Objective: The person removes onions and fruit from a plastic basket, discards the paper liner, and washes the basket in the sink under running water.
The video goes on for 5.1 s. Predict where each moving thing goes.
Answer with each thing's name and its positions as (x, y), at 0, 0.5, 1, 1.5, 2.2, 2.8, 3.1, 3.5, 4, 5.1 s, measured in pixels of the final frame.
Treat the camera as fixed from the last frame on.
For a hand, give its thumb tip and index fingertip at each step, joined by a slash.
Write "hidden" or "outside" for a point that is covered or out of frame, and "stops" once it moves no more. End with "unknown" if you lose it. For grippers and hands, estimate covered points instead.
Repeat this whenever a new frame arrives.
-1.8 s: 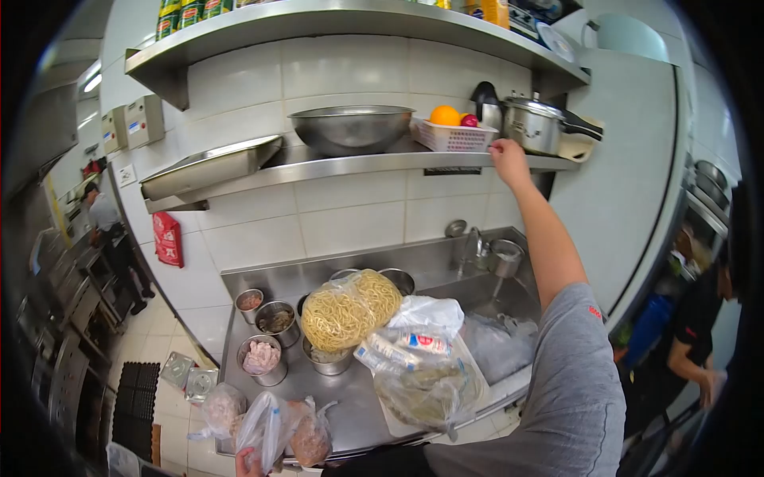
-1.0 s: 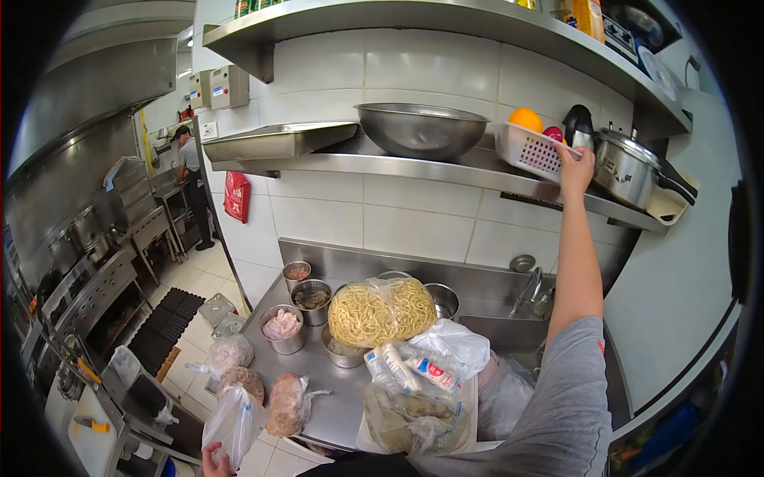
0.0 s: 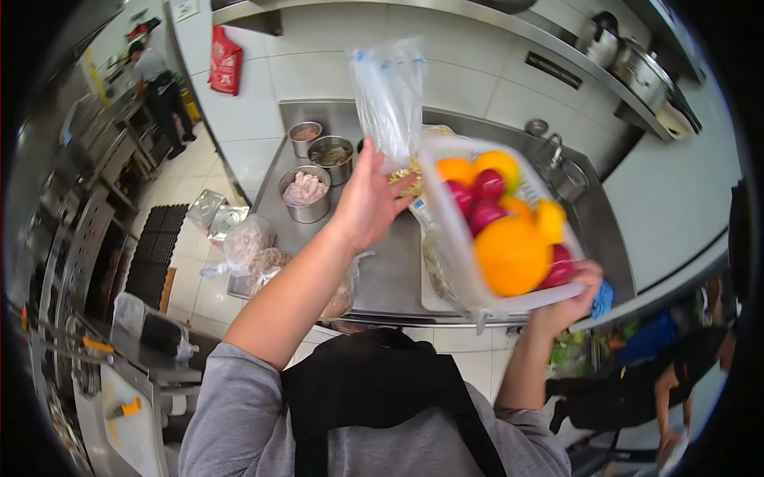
white perforated plastic basket: (499, 227) (379, 298) (373, 263) stops
clear plastic bag for onions: (389, 101) (370, 219) (340, 218) (340, 234) (313, 235) (288, 224) (292, 225) (296, 237) (288, 246) (290, 241)
large orange: (512, 255) (353, 328) (355, 290) stops
small deep-colored orange: (454, 174) (367, 267) (358, 238) stops
greenish-yellow orange: (497, 172) (398, 265) (387, 233) stops
orange with sticker: (517, 211) (391, 295) (382, 260) stops
cut orange half: (549, 222) (402, 309) (394, 269) stops
peeled red onion: hidden (402, 334) (395, 290) (384, 282) (371, 236) (288, 228) (294, 231) hidden hidden hidden
peeled red onion: hidden (354, 284) (353, 256) (353, 256) (353, 256) (353, 256) (353, 256) (349, 250) (345, 244) hidden
left hand: (365, 144)/(395, 146) (351, 257)/(355, 238) (319, 242)/(313, 220) (321, 262)/(307, 235) (310, 259)/(291, 231) (284, 238)/(289, 190) (283, 238)/(297, 188) (280, 255)/(293, 203) (271, 263)/(273, 213) (267, 258)/(273, 208)
right hand: (561, 264)/(573, 279) (384, 345)/(406, 345) (379, 319)/(403, 296) (378, 291)/(394, 274) (375, 249)/(376, 227) (350, 262)/(363, 245) (358, 273)/(371, 257) (317, 248)/(325, 230) (343, 257)/(338, 232) (331, 246)/(333, 221)

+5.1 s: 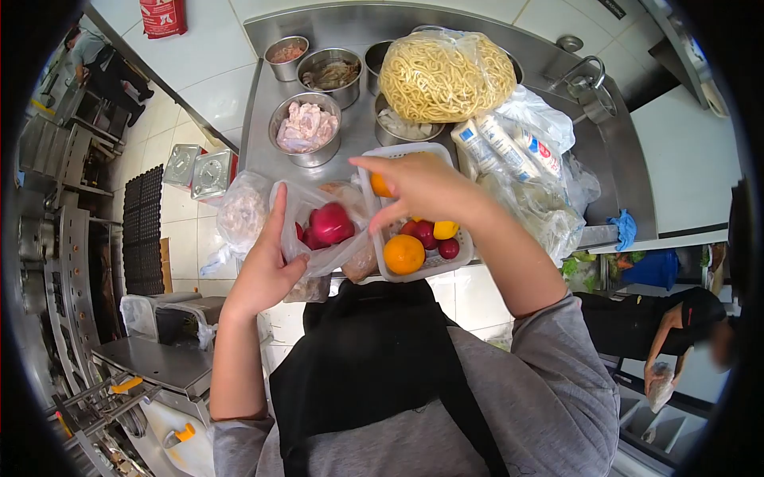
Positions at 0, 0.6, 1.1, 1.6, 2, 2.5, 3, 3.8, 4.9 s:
clear plastic bag for onions: (322, 230) (325, 233) (323, 233) (305, 234) (314, 233) (302, 235) (309, 238) (317, 246) (318, 245)
large orange: (403, 254) (403, 254) (403, 254) (403, 254) (403, 254) (403, 254) (396, 256) (446, 185) (447, 190)
peeled red onion: (331, 223) (356, 242) (356, 240) hidden hidden hidden hidden hidden hidden
peeled red onion: (409, 229) (409, 229) (409, 229) (417, 228) (392, 232) (362, 249) (362, 245) hidden hidden
peeled red onion: hidden hidden hidden hidden hidden hidden hidden (426, 252) (341, 240)
left hand: (294, 261)/(282, 185) (302, 263)/(291, 188) (300, 267)/(294, 188) (287, 266)/(287, 188) (305, 278)/(312, 192) (291, 283)/(291, 202) (296, 282)/(286, 202) (299, 282)/(277, 208) (299, 282)/(285, 208)
right hand: (383, 225)/(375, 183) (432, 238)/(416, 219) (423, 240)/(412, 210) (442, 251)/(436, 249) (405, 260)/(400, 222) (443, 229)/(435, 213) (398, 276)/(389, 240) (441, 220)/(438, 186) (367, 260)/(355, 215)

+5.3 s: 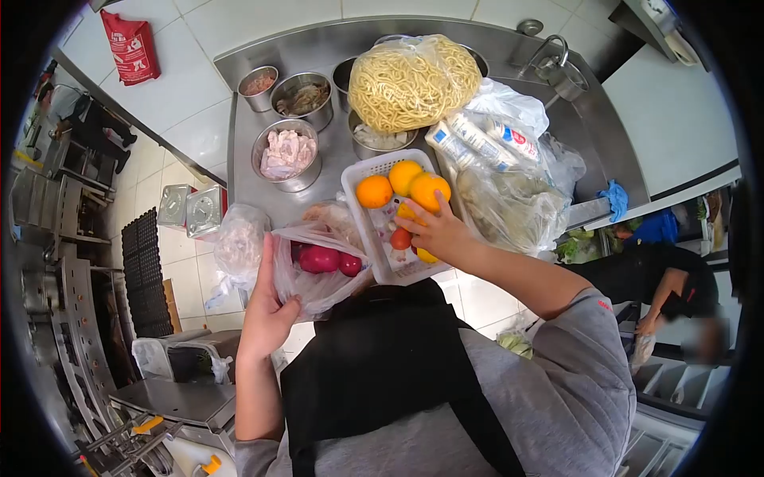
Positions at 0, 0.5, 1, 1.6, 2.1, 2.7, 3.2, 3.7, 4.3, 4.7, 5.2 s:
clear plastic bag for onions: (316, 268) hidden hidden (282, 224) (308, 212) (313, 202) stops
cut orange half: (427, 253) (427, 253) (427, 253) (427, 253) (419, 245) (409, 236) (400, 234) (380, 249) (322, 267) (319, 271) (343, 239)
small red tomato: (401, 238) (401, 238) (401, 238) (401, 238) (401, 238) (401, 238) (401, 238) (401, 238) (401, 238) (417, 241) (442, 245)
peeled red onion: hidden (419, 252) (362, 260) (318, 224) hidden hidden hidden hidden hidden hidden hidden
right hand: (425, 244)/(416, 241) (424, 249)/(405, 237) (387, 272)/(372, 238) (327, 175)/(323, 172) (403, 240)/(397, 220) (485, 389)/(488, 389) (523, 354)/(525, 349) (516, 375)/(516, 377) (486, 299)/(482, 291) (394, 251)/(389, 245) (446, 245)/(440, 229)

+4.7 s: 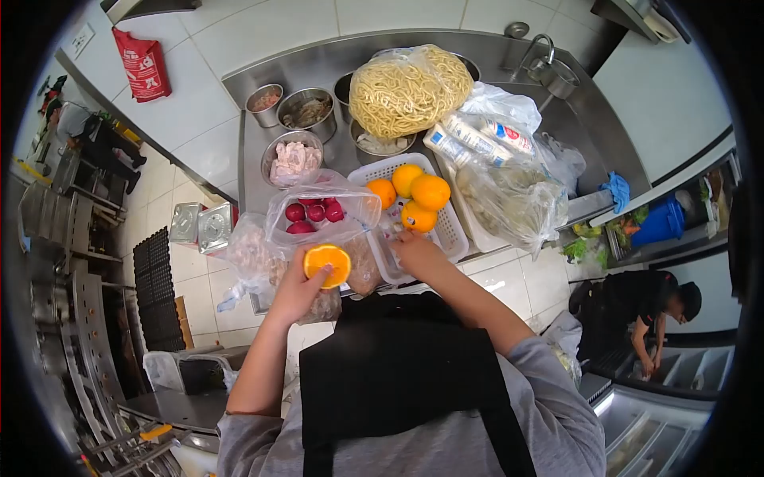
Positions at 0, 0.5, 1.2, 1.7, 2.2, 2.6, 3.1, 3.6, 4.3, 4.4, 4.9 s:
white perforated plastic basket: (407, 217) (407, 217) (407, 217) (407, 217) (407, 217) (407, 217) (407, 217) (407, 217) (420, 222) (422, 220) (323, 268)
stained paper liner: (396, 233) (396, 233) (396, 233) (396, 233) (396, 233) (396, 233) (396, 233) (396, 233) (419, 234) (416, 230) (319, 264)
large orange: (430, 192) (430, 192) (430, 192) (433, 192) (418, 198) (431, 205) (338, 256) (311, 221) stops
small deep-colored orange: (380, 193) (380, 193) (380, 193) (380, 193) (380, 193) (380, 193) (380, 193) (389, 191) (393, 183) (409, 156) (432, 150)
greenish-yellow orange: (407, 180) (407, 180) (407, 180) (407, 180) (407, 180) (407, 180) (407, 180) (420, 181) (426, 191) (427, 192) (433, 195)
orange with sticker: (419, 216) (419, 216) (419, 216) (423, 221) (427, 226) (430, 231) (286, 277) (274, 224) (277, 231) stops
cut orange half: (327, 266) (349, 238) stops
small red tomato: (422, 242) (446, 239) (473, 230) (520, 166) (536, 165) stops
left hand: (329, 266)/(322, 247) (342, 247)/(342, 222) (412, 257)/(414, 246) (449, 212)/(429, 174) (434, 212)/(403, 186) (439, 232)/(409, 194) (261, 274)/(276, 252) (305, 252)/(283, 224) (396, 266)/(381, 257) (395, 268)/(384, 255) (316, 352)/(309, 351)
right hand: (400, 249)/(395, 243) (448, 237)/(442, 223) (485, 233)/(478, 210) (519, 168)/(516, 149) (434, 209)/(426, 181) (426, 215)/(431, 187) (342, 274)/(326, 232) (378, 213)/(371, 182) (403, 204)/(399, 167) (407, 182)/(416, 143) (427, 164)/(436, 142)

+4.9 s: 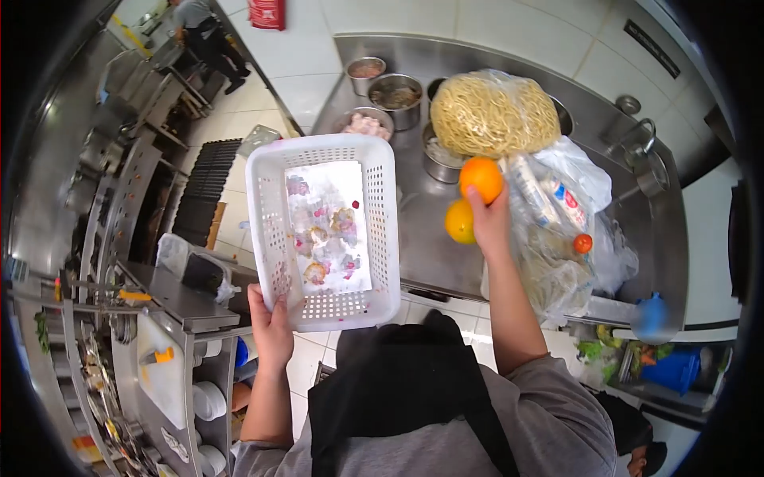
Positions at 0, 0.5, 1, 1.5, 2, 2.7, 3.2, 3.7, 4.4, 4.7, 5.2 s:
white perforated plastic basket: (323, 231) (261, 255) (221, 283) (192, 272) (100, 317) (75, 301) (94, 273) (177, 217) (481, 214) (632, 241) (639, 254)
stained paper liner: (327, 228) (270, 245) (246, 314) (228, 318) (195, 264) (162, 261) hidden hidden hidden hidden hidden
small deep-colored orange: (480, 179) (449, 209) stops
greenish-yellow orange: (463, 221) (457, 243) stops
left hand: (282, 295)/(277, 290) (236, 312)/(231, 312) (208, 333)/(205, 334) (197, 319)/(194, 320) (130, 350)/(128, 351) (102, 343)/(98, 345) (112, 315)/(108, 316) (165, 269)/(165, 258) (440, 303)/(433, 250) (591, 296)/(593, 246) (651, 273)/(637, 247)
right hand: (466, 188)/(487, 173) (353, 223)/(365, 188) (225, 288)/(208, 268) (231, 347)/(206, 326) (195, 268)/(185, 254) (163, 262)/(158, 254) (282, 298)/(283, 291) (402, 408)/(409, 408) (508, 399)/(514, 392) (592, 369)/(592, 357) (649, 291)/(649, 275)

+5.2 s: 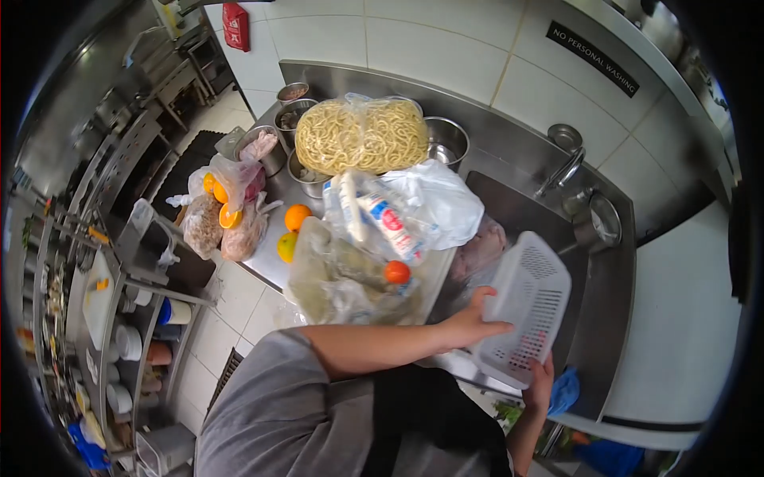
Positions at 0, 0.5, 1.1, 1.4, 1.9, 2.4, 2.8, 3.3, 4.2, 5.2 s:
white perforated plastic basket: (523, 310) (501, 297) (510, 310) (529, 336) (530, 332) (533, 312) (541, 292) (524, 259) (532, 257) (538, 297)
knotted bag of brown meat: (203, 225) (203, 225) (203, 225) (205, 218) (203, 242) (171, 271) (167, 306) (159, 345) (358, 382) (358, 382)
left hand: (507, 335)/(500, 297) (386, 295)/(387, 288) (240, 262)/(222, 266) (203, 224)/(184, 212) (182, 233)/(183, 231) (150, 254)/(153, 256) (151, 289)/(151, 295) (148, 347)/(133, 338) (521, 291)/(508, 271) (524, 296)/(513, 287)
right hand: (534, 362)/(541, 341) (529, 320)/(529, 300) (526, 341)/(534, 325) (537, 368)/(551, 357) (538, 367)/(548, 353) (541, 344)/(549, 331) (542, 326)/(552, 314) (541, 294)/(546, 283) (597, 231)/(591, 229) (521, 308)/(519, 296)

